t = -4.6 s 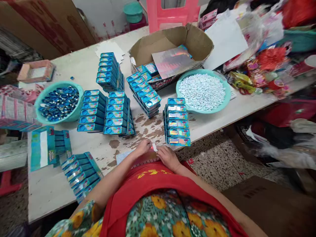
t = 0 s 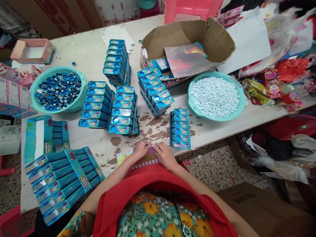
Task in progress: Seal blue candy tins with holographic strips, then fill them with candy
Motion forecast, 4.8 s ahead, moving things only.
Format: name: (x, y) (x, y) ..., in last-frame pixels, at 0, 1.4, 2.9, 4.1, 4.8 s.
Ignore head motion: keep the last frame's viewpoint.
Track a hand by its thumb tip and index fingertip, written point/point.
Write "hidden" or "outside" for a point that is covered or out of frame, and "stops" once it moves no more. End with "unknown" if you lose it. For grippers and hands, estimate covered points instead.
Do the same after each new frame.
holographic sticker sheet: (141, 159) (156, 156) (141, 158) (149, 156) (140, 160)
left hand: (149, 147)/(150, 149) (178, 138)/(177, 134) (146, 147)/(147, 149) (162, 135)/(160, 136) (143, 148)/(144, 150)
right hand: (156, 154)/(152, 148) (185, 136)/(189, 136) (154, 156)/(154, 156) (191, 131)/(192, 128) (151, 155)/(146, 149)

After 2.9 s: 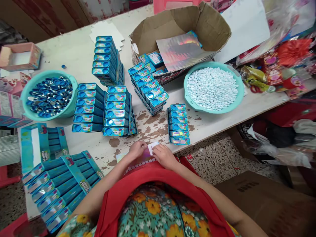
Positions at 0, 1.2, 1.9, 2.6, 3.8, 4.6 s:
holographic sticker sheet: (140, 158) (148, 155) (140, 160) (151, 154) (142, 159) (157, 154)
left hand: (145, 146)/(146, 148) (160, 133)/(159, 134) (142, 147)/(143, 150) (167, 134)/(167, 137) (143, 155)/(140, 151) (151, 148)/(152, 146)
right hand: (153, 155)/(153, 154) (189, 126)/(190, 124) (150, 154)/(145, 149) (172, 132)/(172, 134) (152, 148)/(150, 145) (153, 146)/(154, 148)

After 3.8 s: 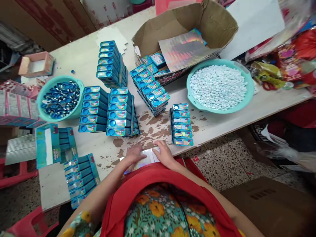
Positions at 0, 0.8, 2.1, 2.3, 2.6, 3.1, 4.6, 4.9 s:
box of blue candy tins: (181, 124) (181, 124) (182, 126) (183, 131) stops
holographic sticker sheet: (144, 159) (158, 154) (158, 154) (158, 154) (149, 156) (140, 161) (153, 153) (153, 153)
left hand: (145, 155)/(142, 151) (152, 148)/(154, 146) (179, 123)/(175, 115) unknown
right hand: (154, 149)/(152, 145) (155, 147)/(155, 149) (185, 116)/(185, 115) (188, 121)/(189, 118) (168, 140)/(166, 136) (144, 157)/(139, 149) (185, 118)/(184, 121) (185, 115)/(185, 119)

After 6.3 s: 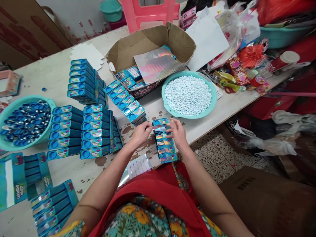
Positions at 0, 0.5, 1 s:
right hand: (170, 122)/(169, 120) (161, 123)/(160, 125) (156, 127)/(159, 125)

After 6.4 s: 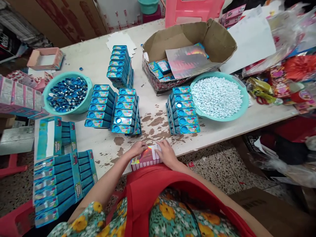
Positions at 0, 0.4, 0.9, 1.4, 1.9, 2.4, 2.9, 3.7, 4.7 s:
holographic sticker sheet: (146, 157) (147, 157) (154, 156) (154, 156) (154, 156) (146, 157) (146, 156) (156, 151) (147, 154)
left hand: (146, 148)/(147, 151) (145, 148)/(147, 149) (158, 149)/(160, 149) (181, 129)/(182, 127) (167, 135)/(166, 135) (138, 150)/(139, 150) (138, 147)/(139, 149) (177, 125)/(175, 135) (137, 153)/(136, 151)
right hand: (157, 150)/(156, 144) (151, 156)/(148, 150) (161, 150)/(162, 153) (192, 128)/(193, 130) (201, 126)/(203, 124) (149, 151)/(146, 147) (148, 155)/(145, 152) (186, 124)/(186, 126) (160, 144)/(158, 142)

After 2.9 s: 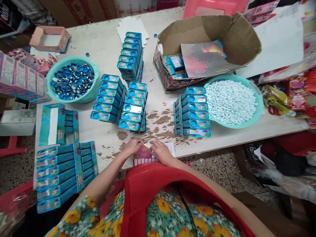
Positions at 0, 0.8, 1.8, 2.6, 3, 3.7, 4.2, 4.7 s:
holographic sticker sheet: (150, 153) (166, 153) (154, 153) (151, 153) (159, 153) (159, 153) (150, 154) (150, 154)
left hand: (142, 144)/(143, 146) (192, 129)/(188, 138) (140, 150)/(139, 147) (143, 143)/(144, 142) (173, 135)/(173, 139) (176, 124)/(174, 123) (140, 146)/(139, 147) (139, 145)/(139, 147)
right hand: (152, 153)/(150, 149) (201, 129)/(201, 130) (169, 145)/(168, 144) (150, 150)/(150, 151) (184, 132)/(183, 133) (215, 114)/(217, 110) (151, 146)/(149, 144) (146, 155)/(144, 151)

